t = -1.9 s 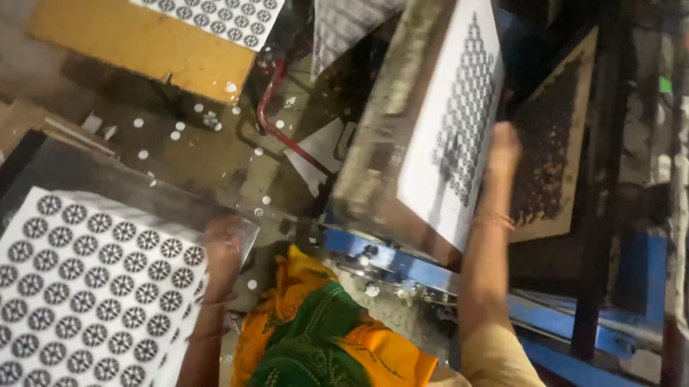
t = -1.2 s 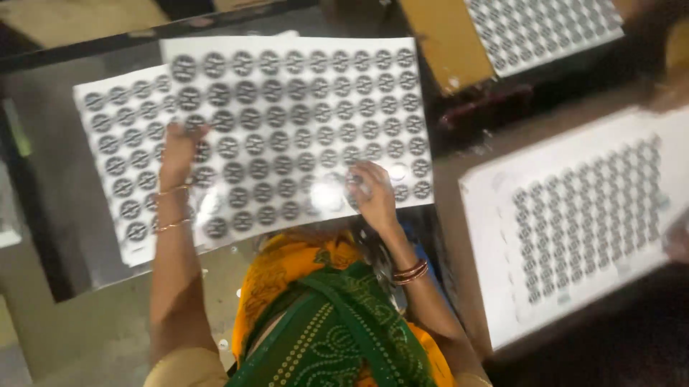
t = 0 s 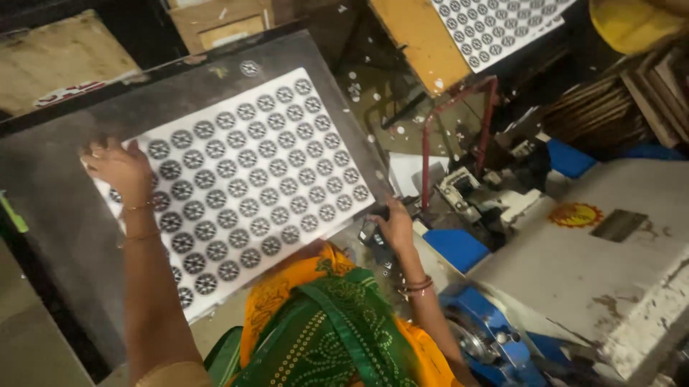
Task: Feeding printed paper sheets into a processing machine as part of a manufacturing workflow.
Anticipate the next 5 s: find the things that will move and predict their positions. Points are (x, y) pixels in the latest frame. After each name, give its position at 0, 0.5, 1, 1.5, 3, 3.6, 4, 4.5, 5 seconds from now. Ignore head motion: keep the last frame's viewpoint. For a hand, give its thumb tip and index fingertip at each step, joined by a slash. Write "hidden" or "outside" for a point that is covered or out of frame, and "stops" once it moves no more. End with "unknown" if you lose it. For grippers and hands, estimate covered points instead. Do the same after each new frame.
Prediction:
white sheet with black circles: hidden hidden (461, 174) (203, 195) (262, 219) (262, 219) hidden hidden hidden
white sheet with black circles: (237, 188) (218, 191) (218, 191) hidden hidden hidden hidden hidden hidden
white sheet with black circles: (501, 24) (501, 24) (501, 24) (501, 24) (501, 24) (381, 169) (205, 216) (209, 207) (211, 243)
left hand: (143, 147)/(131, 139) (369, 186)/(369, 176) (399, 168)/(397, 165) (125, 202)/(115, 199) (394, 216)/(397, 201) (289, 161)/(280, 160) (95, 210)/(89, 202) (94, 166)/(91, 170) (243, 167)/(234, 155)
right hand: (375, 220)/(386, 197) (574, 261)/(564, 247) (394, 193)/(404, 176) (319, 212)/(319, 195) (671, 296)/(651, 285) (396, 227)/(399, 209) (302, 233)/(300, 214) (349, 228)/(360, 193) (424, 238)/(418, 236)

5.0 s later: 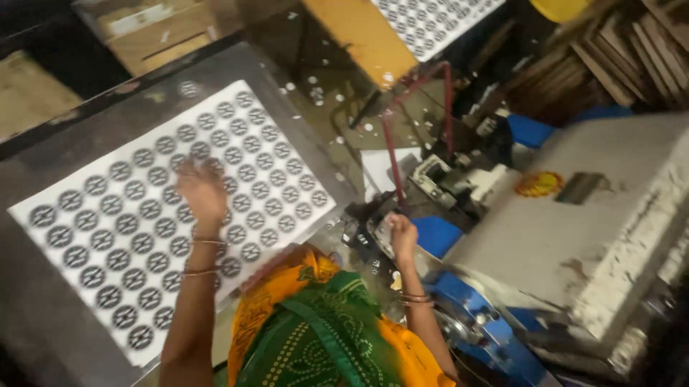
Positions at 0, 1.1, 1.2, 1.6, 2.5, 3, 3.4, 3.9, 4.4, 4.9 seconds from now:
white sheet with black circles: hidden (320, 163) (261, 181) (181, 225) (179, 218) (179, 218) (179, 218) hidden hidden hidden
white sheet with black circles: (431, 19) (431, 19) (431, 19) hidden hidden (592, 203) (388, 160) (178, 216) (207, 217) (172, 213)
left hand: (210, 173)/(199, 163) (227, 173)/(224, 175) (156, 185)/(146, 189) (44, 223)/(18, 223) (217, 178)/(209, 161) (376, 207)/(378, 194) (325, 176)/(321, 175) (67, 236)/(58, 238) (63, 181)/(57, 189) (193, 175)/(180, 160)
right hand: (398, 217)/(392, 217) (355, 218)/(353, 202) (338, 216)/(334, 203) (295, 227)/(297, 190) (409, 225)/(402, 227) (599, 221)/(589, 219) (359, 205)/(363, 197) (295, 219)/(294, 201) (335, 223)/(340, 194) (375, 225)/(376, 222)

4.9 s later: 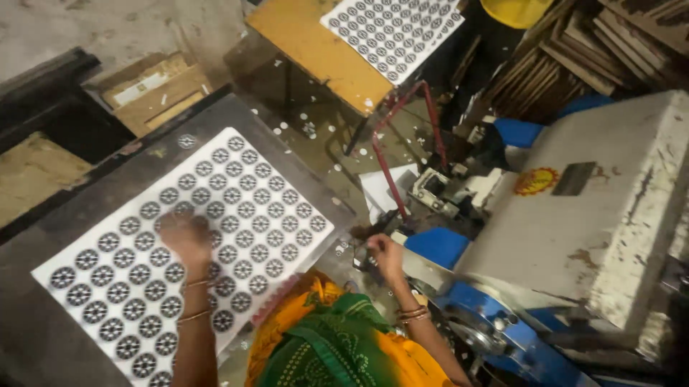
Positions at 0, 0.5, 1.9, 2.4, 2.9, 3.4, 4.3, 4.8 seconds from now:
white sheet with black circles: (403, 38) (403, 38) (206, 266) (190, 266) (179, 291) (179, 291) hidden hidden
white sheet with black circles: (393, 30) (393, 30) hidden hidden hidden (371, 187) (204, 275) (186, 264)
left hand: (194, 224)/(181, 213) (352, 219)/(350, 208) (78, 256)/(69, 260) (105, 245)/(88, 243) (334, 231)/(330, 217) (313, 215)/(312, 218) (70, 266)/(59, 274) (114, 243)/(84, 250)
right hand: (372, 242)/(372, 239) (637, 211)/(622, 210) (333, 255)/(330, 215) (347, 245)/(350, 229) (680, 244)/(652, 247) (340, 239)/(345, 220) (328, 270)/(330, 221) (335, 251)/(337, 234)

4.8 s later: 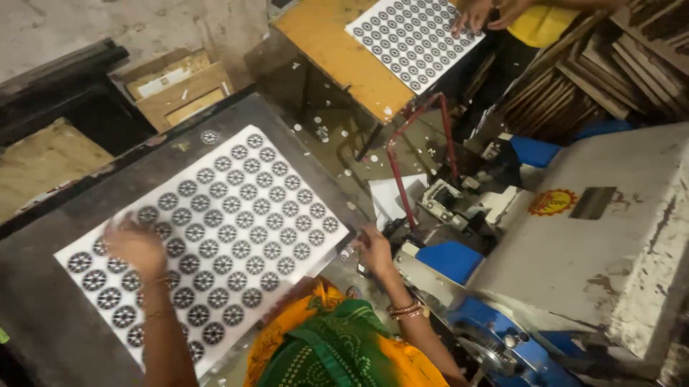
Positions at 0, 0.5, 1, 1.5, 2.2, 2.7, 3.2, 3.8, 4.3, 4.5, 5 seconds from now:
white sheet with black circles: (210, 245) (194, 262) (194, 262) hidden hidden hidden hidden hidden hidden hidden hidden
white sheet with black circles: hidden hidden (414, 195) (202, 266) (215, 255) (182, 261) (182, 261) (182, 261) hidden hidden hidden
white sheet with black circles: (415, 38) (415, 38) (415, 38) (415, 38) hidden hidden (561, 205) (231, 220) (186, 267) (200, 260) (189, 267)
left hand: (145, 219)/(117, 223) (342, 219)/(342, 206) (351, 209)/(346, 203) (96, 279)/(92, 279) (94, 242)/(90, 240) (265, 213)/(259, 199) (383, 239)/(383, 225) (135, 238)/(121, 240) (55, 261)/(24, 263) (80, 243)/(70, 251) (170, 223)/(151, 220)
right hand: (356, 244)/(359, 227) outside/(669, 274) (375, 227)/(383, 207) (304, 248)/(303, 228) (342, 248)/(346, 221) (475, 256)/(467, 256) (534, 211)/(545, 211) (323, 229)/(320, 219) (320, 266)/(324, 211) (335, 255)/(334, 220) (366, 254)/(368, 242)

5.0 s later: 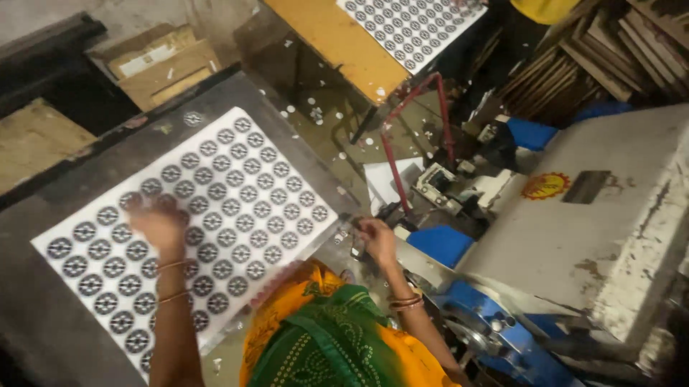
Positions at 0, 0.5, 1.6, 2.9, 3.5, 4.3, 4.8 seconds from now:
white sheet with black circles: hidden hidden (174, 244) (200, 243) (200, 243) hidden hidden
white sheet with black circles: (411, 24) (411, 24) hidden hidden (399, 167) (205, 234) (203, 231)
left hand: (168, 199)/(149, 196) (345, 203)/(342, 189) (51, 253)/(23, 255) (331, 203)/(329, 190) (328, 187)/(325, 186) (72, 218)/(59, 217) (114, 200)/(87, 198)
right hand: (363, 233)/(364, 221) (677, 239)/(665, 238) (285, 232)/(291, 200) outside/(663, 266) (362, 217)/(364, 199) (333, 239)/(337, 189) (342, 231)/(348, 204)

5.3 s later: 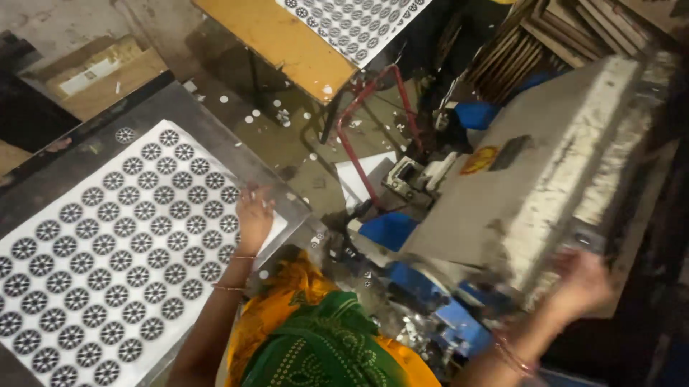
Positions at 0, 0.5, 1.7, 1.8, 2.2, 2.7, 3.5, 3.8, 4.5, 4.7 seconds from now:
white sheet with black circles: hidden (409, 184) (162, 258) (152, 256) (118, 263) (118, 263) hidden hidden hidden hidden
white sheet with black circles: (355, 22) (355, 22) (355, 22) (355, 22) (355, 22) (355, 22) (115, 250) (104, 269) (81, 258) (81, 258)
left hand: (273, 202)/(268, 189) (340, 212)/(339, 204) (6, 258)/(10, 250) (1, 255)/(1, 250) (152, 206)/(145, 198) (313, 216)/(311, 201) (1, 275)/outside outside (69, 224)/(45, 218) (197, 203)/(187, 187)
right hand: (576, 251)/(554, 255) (379, 191)/(400, 175) (289, 236)/(288, 200) (281, 240)/(282, 202) (329, 236)/(330, 235) (554, 198)/(548, 204) (225, 246)/(224, 227) (243, 255)/(242, 204) (291, 238)/(294, 222) (371, 228)/(366, 233)

